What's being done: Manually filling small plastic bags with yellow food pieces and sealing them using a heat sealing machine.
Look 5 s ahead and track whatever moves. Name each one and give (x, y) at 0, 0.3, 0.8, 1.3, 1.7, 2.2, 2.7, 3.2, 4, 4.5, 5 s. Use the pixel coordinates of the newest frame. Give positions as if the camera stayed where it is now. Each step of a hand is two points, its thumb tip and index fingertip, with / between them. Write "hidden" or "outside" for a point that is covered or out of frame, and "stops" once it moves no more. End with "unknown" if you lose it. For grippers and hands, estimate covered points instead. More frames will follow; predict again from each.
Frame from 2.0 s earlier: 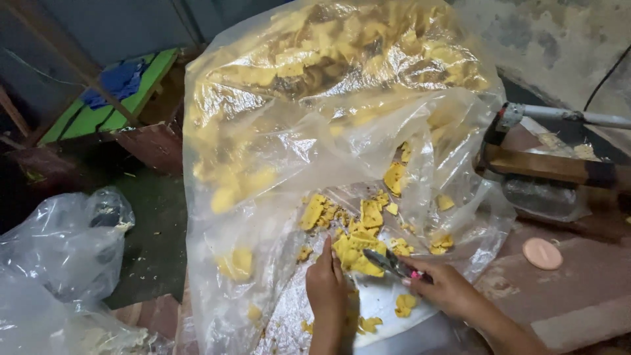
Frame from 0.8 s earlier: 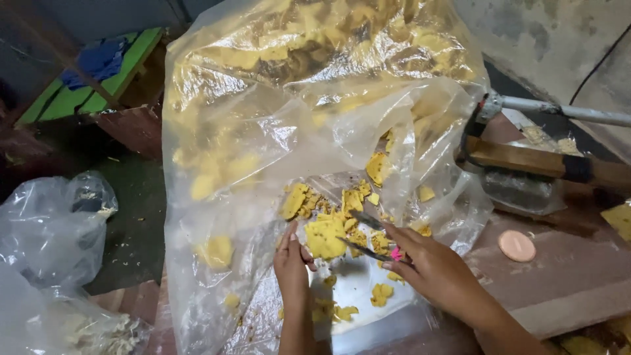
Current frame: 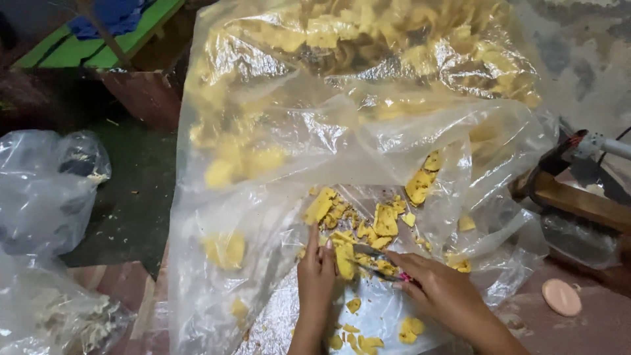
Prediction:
metal tongs with pink band: (388, 267) (430, 247) (433, 265) (424, 267) (425, 322) outside (430, 343) (421, 321) (412, 312) (440, 310) (425, 283)
small clear plastic bag of yellow chips: (343, 262) (346, 260) (344, 272) (358, 298) (370, 306) (372, 323) (380, 329) (353, 300) (339, 304) (388, 303) (380, 309)
left hand: (332, 247)/(316, 220) (325, 247)/(326, 230) (315, 264)/(316, 239) (323, 282)/(319, 255) (351, 300)/(336, 265) (344, 312)/(333, 277) (368, 311)/(351, 274) (326, 281)/(321, 254) (320, 291)/(318, 261) (366, 279)/(365, 255) (357, 260)/(358, 234)
right hand: (398, 286)/(387, 255) (433, 262)/(425, 230) (444, 284)/(432, 257) (430, 294)/(432, 255) (437, 347)/(425, 305) outside/(459, 340) outside/(440, 312) (425, 344)/(419, 295) (424, 328)/(416, 290) (464, 329)/(442, 291) (458, 283)/(457, 275)

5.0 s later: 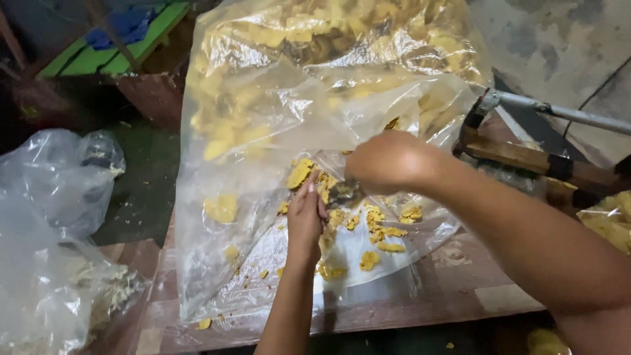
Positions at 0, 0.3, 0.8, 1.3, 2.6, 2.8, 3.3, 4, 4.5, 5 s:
metal tongs with pink band: (347, 189) (357, 165) (348, 195) (319, 192) (375, 176) (363, 191) (376, 219) (358, 188) (390, 146) (396, 177)
small clear plastic bag of yellow chips: (330, 225) (330, 224) (317, 227) (296, 245) (333, 230) (334, 231) (285, 237) (284, 241) (322, 206) (333, 222)
left hand: (308, 188)/(313, 174) (304, 199)/(309, 182) (336, 242)/(290, 207) (294, 248)/(274, 229) (345, 253)/(315, 220) (345, 247)/(314, 214) (301, 241)/(281, 236) (304, 251)/(284, 236) (330, 225)/(302, 194) (347, 238)/(317, 208)
right hand: (367, 184)/(371, 183) (380, 175)/(379, 167) (366, 196)/(350, 194) (335, 188)/(323, 169) (393, 199)/(374, 164) (381, 200)/(362, 171) (379, 239)/(388, 208) (365, 195)/(359, 179) (403, 159)/(386, 141) (412, 190)/(396, 157)

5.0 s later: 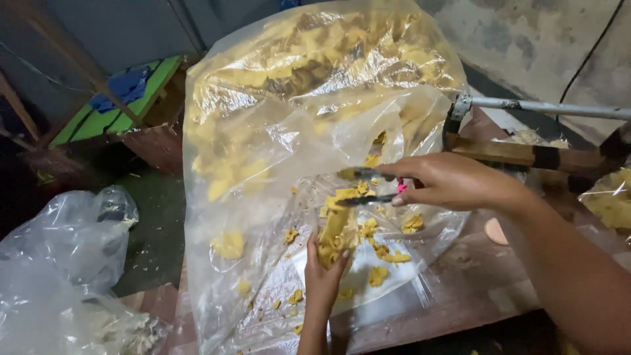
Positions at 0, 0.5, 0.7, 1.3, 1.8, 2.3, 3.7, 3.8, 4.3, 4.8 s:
metal tongs with pink band: (383, 186) (415, 223) (417, 235) (425, 241) (433, 246) stops
small clear plastic bag of yellow chips: (334, 237) (322, 239) (332, 240) (411, 252) (457, 253) (515, 229) (513, 218) (510, 210) (527, 165) (530, 168)
left hand: (350, 251)/(318, 225) (339, 257)/(307, 237) (344, 254)/(316, 235) (420, 271)/(390, 225) (428, 238)/(431, 221) (470, 200)/(478, 193) (479, 172)/(487, 168) (486, 174)/(489, 169) (505, 130)/(507, 131) (496, 121)/(495, 126)
right hand: (400, 197)/(383, 166) (420, 244)/(420, 200) (421, 256)/(429, 217) (417, 223)/(411, 225) (474, 221)/(464, 221) (552, 194)/(544, 188) (558, 168)/(545, 157) (556, 177)/(542, 161) (583, 144)/(572, 142) (591, 123)/(586, 124)

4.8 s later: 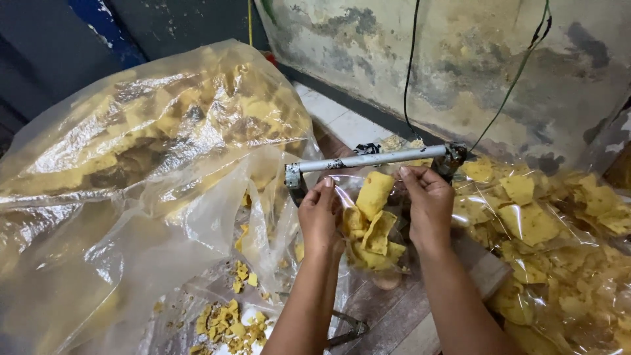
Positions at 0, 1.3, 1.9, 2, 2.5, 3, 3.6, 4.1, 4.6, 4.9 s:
small clear plastic bag of yellow chips: (373, 223) (334, 319) outside outside outside outside (433, 256) hidden hidden hidden
left hand: (330, 181)/(333, 182) (288, 290)/(296, 284) outside outside outside outside outside outside outside outside
right hand: (404, 168)/(402, 169) (358, 244)/(358, 244) (327, 322)/(327, 308) outside/(296, 352) outside outside/(261, 347) (431, 254)/(412, 238) outside (267, 351)/(269, 354) (263, 339)/(264, 336)

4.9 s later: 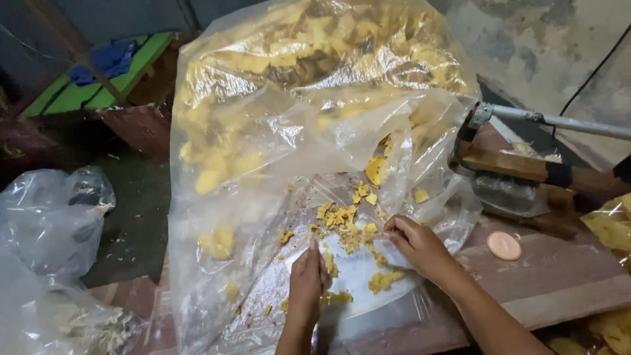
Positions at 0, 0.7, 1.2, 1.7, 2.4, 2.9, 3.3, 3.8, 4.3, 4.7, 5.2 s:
metal tongs with pink band: (420, 247) (415, 249) (414, 234) (348, 154) (337, 129) (363, 127) (375, 127) (366, 136) (356, 145) (369, 140) (335, 170)
small clear plastic bag: (353, 258) (353, 264) (321, 249) (326, 242) (324, 239) (324, 239) (323, 239) (324, 239) (321, 241) (321, 238) (318, 244)
left hand: (313, 243)/(324, 265) (337, 258)/(346, 241) (305, 233)/(304, 222) (316, 239)/(317, 228) (313, 239)/(314, 228) (312, 238)/(313, 227) (308, 236)/(308, 223) (311, 237)/(312, 226) (309, 238)/(310, 227) (305, 235)/(306, 220) (303, 237)/(303, 223)
right hand: (391, 234)/(390, 233) (407, 268)/(409, 229) (419, 260)/(419, 217) (339, 150)/(346, 158) (331, 134)/(334, 127) (350, 132)/(361, 133) (370, 135)/(378, 117) (364, 140)/(366, 132) (354, 144)/(364, 131) (362, 147)/(371, 130) (335, 172)/(347, 176)

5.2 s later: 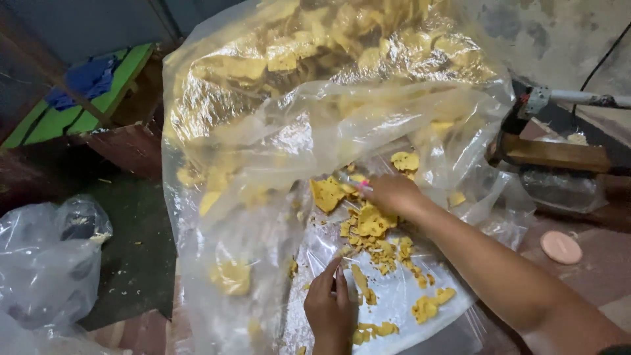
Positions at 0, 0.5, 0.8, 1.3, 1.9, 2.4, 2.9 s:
metal tongs with pink band: (359, 184) (452, 236) (444, 263) (448, 256) (454, 225) (456, 244) (415, 206)
small clear plastic bag: (360, 282) (365, 296) (372, 296) (403, 282) (381, 269) (392, 264) (372, 263)
left hand: (341, 275)/(337, 258) (340, 279)/(338, 263) (349, 277)/(345, 255) (383, 262)/(372, 240) (353, 253)/(352, 237) (369, 246)/(371, 231) (342, 241)/(345, 228)
right hand: (366, 191)/(379, 193) (471, 257)/(467, 225) (459, 275)/(459, 256) (468, 265)/(469, 258) (477, 238)/(475, 219) (481, 260)/(471, 224) (431, 213)/(434, 209)

